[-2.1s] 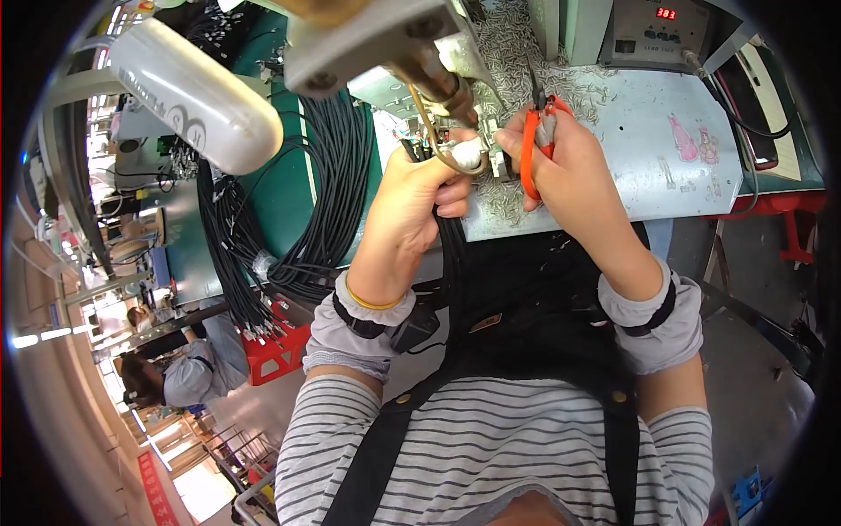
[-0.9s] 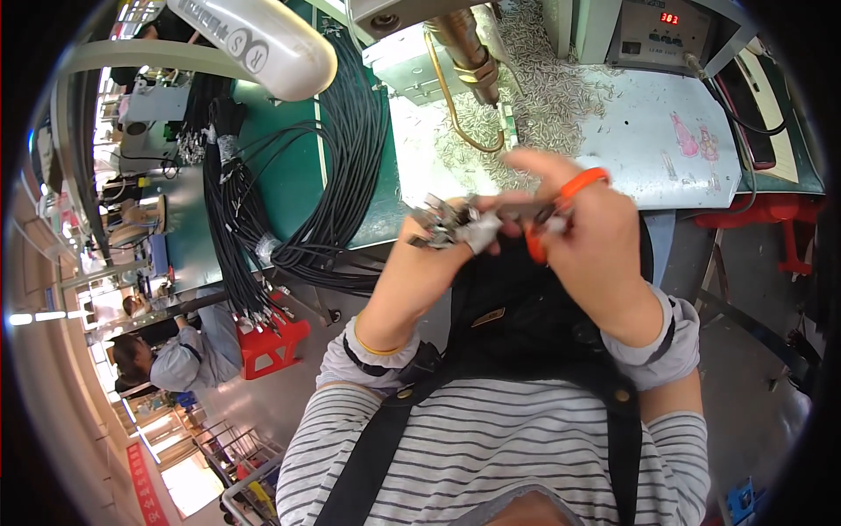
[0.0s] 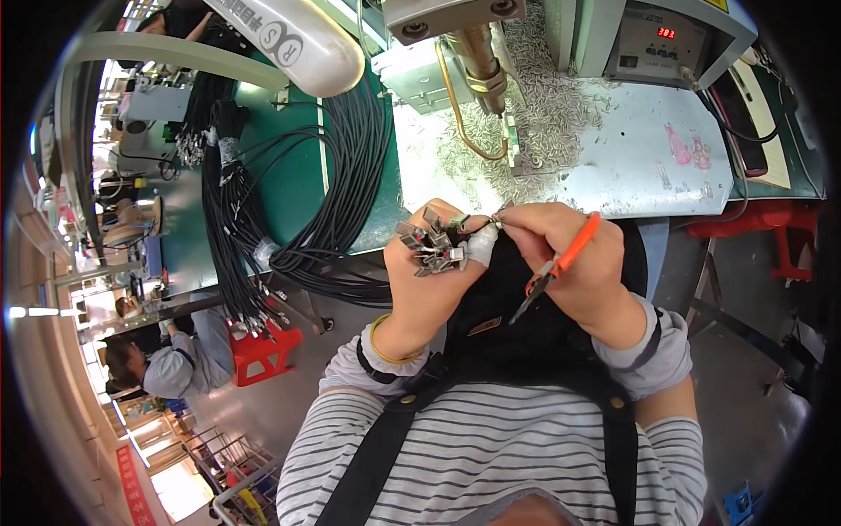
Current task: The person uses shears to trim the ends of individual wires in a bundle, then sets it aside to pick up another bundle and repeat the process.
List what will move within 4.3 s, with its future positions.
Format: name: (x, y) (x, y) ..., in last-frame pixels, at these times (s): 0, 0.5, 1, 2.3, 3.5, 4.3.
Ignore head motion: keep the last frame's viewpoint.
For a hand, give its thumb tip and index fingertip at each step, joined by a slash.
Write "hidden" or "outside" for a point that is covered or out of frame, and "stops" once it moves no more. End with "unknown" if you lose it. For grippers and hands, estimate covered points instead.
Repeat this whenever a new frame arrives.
orange-handled shears: (552, 270) (568, 252) (536, 256) (548, 127) (560, 269) (551, 255)
bundle of black cables with metal plugs: (439, 242) (453, 247) (440, 230) (441, 137) (426, 227) (439, 245)
left hand: (484, 238)/(477, 221) (496, 239)/(490, 214) (497, 236)/(491, 216) (485, 142)/(485, 136) (477, 249)/(473, 211) (494, 252)/(484, 229)
right hand: (517, 222)/(514, 208) (517, 229)/(520, 221) (513, 264)/(543, 262) (521, 140)/(527, 145) (513, 233)/(506, 218) (521, 228)/(520, 225)

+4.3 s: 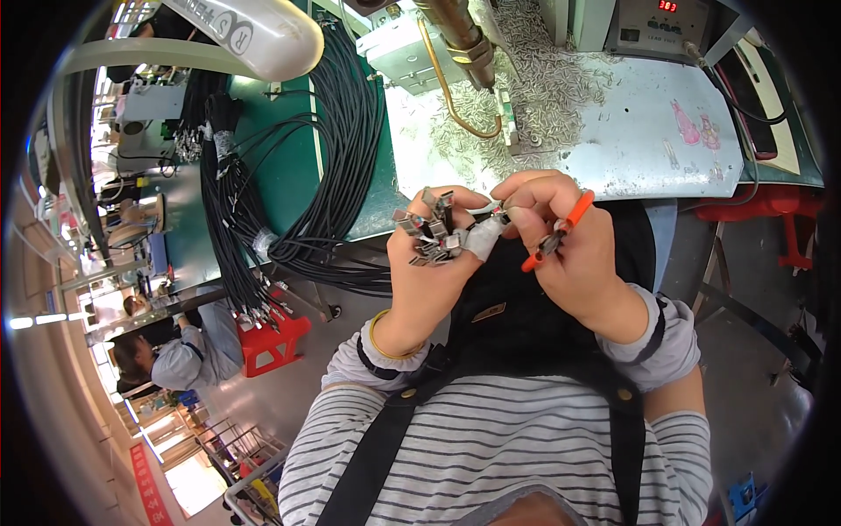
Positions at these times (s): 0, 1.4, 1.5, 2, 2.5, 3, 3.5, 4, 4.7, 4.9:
orange-handled shears: (553, 238) (564, 116) (550, 103) (543, 101) (574, 135) (566, 181) (565, 286) (547, 278) (551, 244) (530, 241)
bundle of black cables with metal plugs: (434, 229) (437, 119) (438, 118) (435, 123) (424, 150) (455, 226) (425, 213) (434, 217) (416, 225) (415, 227)
left hand: (493, 235)/(481, 212) (481, 124)/(479, 119) (482, 121)/(480, 116) (481, 124)/(473, 120) (475, 154)/(478, 143) (505, 229)/(505, 200) (466, 230)/(479, 187) (493, 229)/(489, 208) (476, 226)/(468, 206) (478, 228)/(471, 211)
right hand: (520, 210)/(519, 206) (530, 126)/(533, 132) (523, 113)/(526, 116) (520, 118)/(516, 119) (528, 137)/(533, 148) (512, 183)/(509, 169) (526, 220)/(512, 208) (518, 218)/(520, 206) (512, 243)/(529, 233) (502, 255)/(537, 244)

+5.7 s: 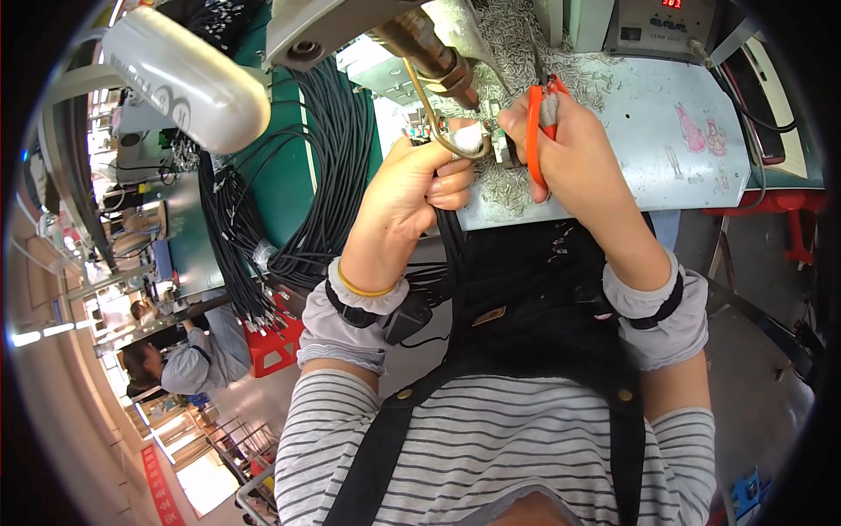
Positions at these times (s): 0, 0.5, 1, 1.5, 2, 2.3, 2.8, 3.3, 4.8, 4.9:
orange-handled shears: (541, 105) (535, 107) (536, 112) (522, 215) (541, 289) (548, 280) (541, 252) (543, 246) (564, 179) (522, 212)
bundle of black cables with metal plugs: (423, 130) (417, 133) (419, 133) (458, 251) (407, 245) (425, 240) (412, 249) (416, 194) (420, 214) (461, 244)
left hand: (466, 130)/(466, 137) (464, 138)/(464, 135) (464, 144)/(469, 139) (488, 244)/(496, 219) (461, 253)/(467, 228) (478, 249)/(472, 227) (471, 249)/(459, 224) (469, 197)/(468, 182) (479, 204)/(480, 178) (493, 232)/(495, 203)
right hand: (504, 113)/(511, 131) (507, 124)/(505, 129) (505, 124)/(508, 129) (496, 204)/(501, 200) (509, 232)/(497, 223) (507, 239)/(502, 221) (508, 246)/(525, 242) (503, 237)/(521, 254) (520, 171)/(527, 168) (500, 198)/(506, 183)

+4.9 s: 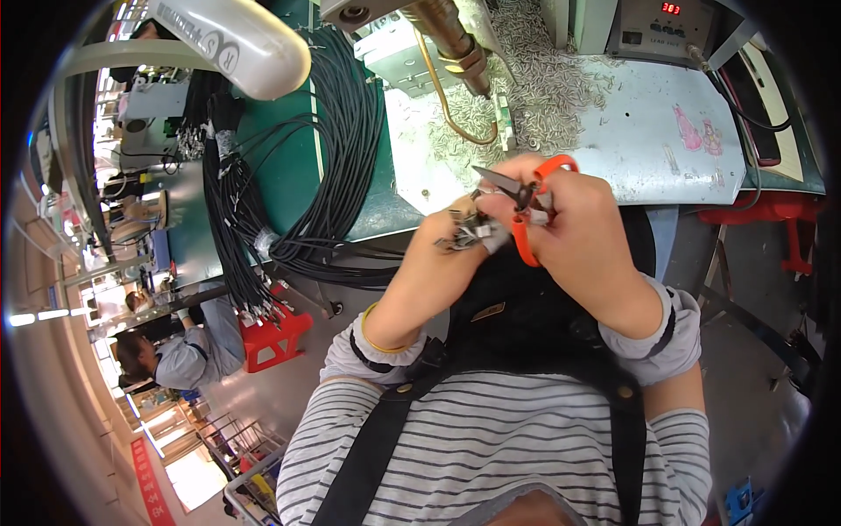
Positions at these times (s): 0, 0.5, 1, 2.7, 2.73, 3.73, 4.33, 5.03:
orange-handled shears: (528, 200) (539, 274) (555, 271) (547, 110) (547, 109) (596, 140) (541, 214) (544, 300)
bundle of black cables with metal plugs: (468, 230) (418, 222) (427, 216) (431, 126) (432, 124) (432, 176) (472, 241) (445, 237)
left hand: (499, 221)/(502, 193) (476, 230)/(478, 203) (481, 223)/(487, 205) (481, 127)/(480, 118) (481, 126)/(479, 117) (487, 184)/(492, 159) (502, 242)/(514, 219) (488, 233)/(487, 214)
right hand: (507, 186)/(514, 172) (517, 211)/(509, 198) (516, 215)/(513, 198) (523, 118)/(530, 125) (519, 118)/(525, 125) (542, 142)/(544, 143) (527, 206)/(520, 197) (529, 225)/(515, 209)

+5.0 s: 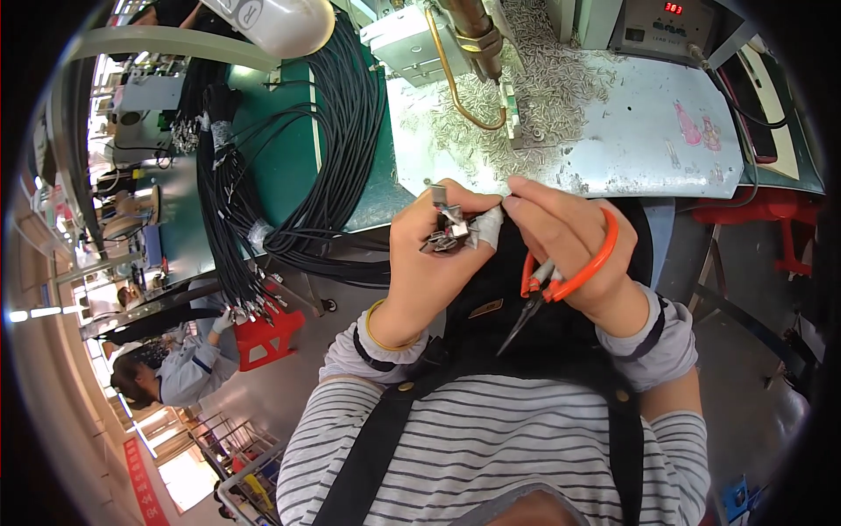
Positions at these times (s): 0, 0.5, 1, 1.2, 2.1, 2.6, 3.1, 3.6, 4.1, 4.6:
orange-handled shears: (549, 289) (556, 267) (557, 240) (537, 237) (544, 105) (554, 114) (541, 204) (557, 254) (564, 263) (572, 239)
bundle of black cables with metal plugs: (448, 226) (444, 213) (427, 213) (434, 216) (433, 111) (431, 115) (482, 223) (439, 220) (435, 216) (425, 215)
left hand: (491, 222)/(491, 203) (497, 227)/(495, 206) (494, 219)/(490, 200) (497, 213)/(492, 195) (478, 117)/(475, 112) (481, 126)/(484, 117) (510, 224)/(522, 213) (488, 213)/(494, 188) (494, 223)/(498, 203) (488, 224)/(487, 202)
right hand: (533, 214)/(519, 197) (529, 215)/(531, 200) (525, 228)/(548, 219) (515, 243)/(549, 238) (519, 115)/(523, 116) (525, 119)/(529, 123) (534, 191)/(529, 173) (537, 197)/(525, 186) (535, 214)/(532, 197) (529, 221)/(545, 214)

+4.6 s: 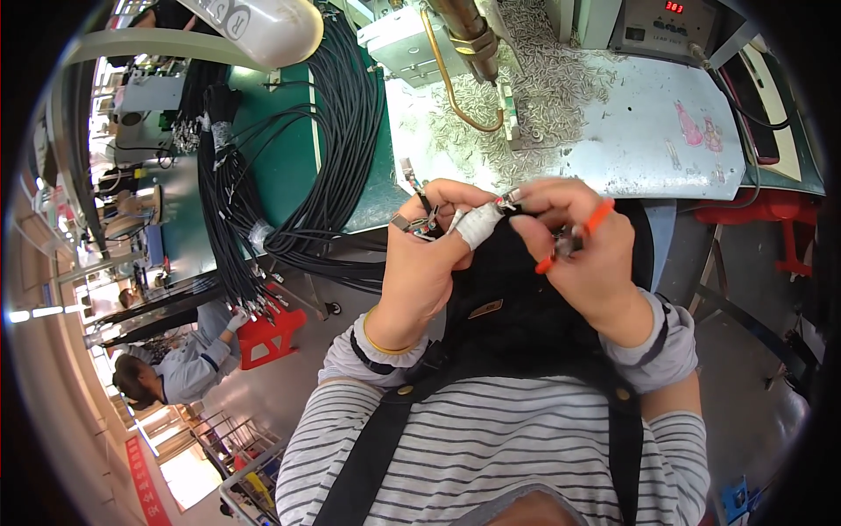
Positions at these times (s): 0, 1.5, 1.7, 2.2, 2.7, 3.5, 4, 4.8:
orange-handled shears: (570, 239) (543, 107) (557, 122) (567, 175) (559, 247) (575, 245) (540, 226) (545, 97)
bundle of black cables with metal plugs: (423, 216) (427, 110) (424, 129) (436, 215) (427, 220) (433, 223) (431, 203) (427, 112)
left hand: (485, 224)/(485, 202) (479, 110)/(470, 112) (475, 130)/(477, 126) (494, 216)/(502, 184) (488, 215)/(488, 186) (497, 211)/(490, 190) (488, 194)/(483, 172) (478, 114)/(467, 119)
right hand: (527, 221)/(543, 214) (514, 117)/(523, 121) (526, 123)/(533, 128) (529, 173)/(529, 159) (526, 207)/(527, 190) (524, 202)/(536, 193) (518, 229)/(545, 237) (516, 109)/(522, 112)

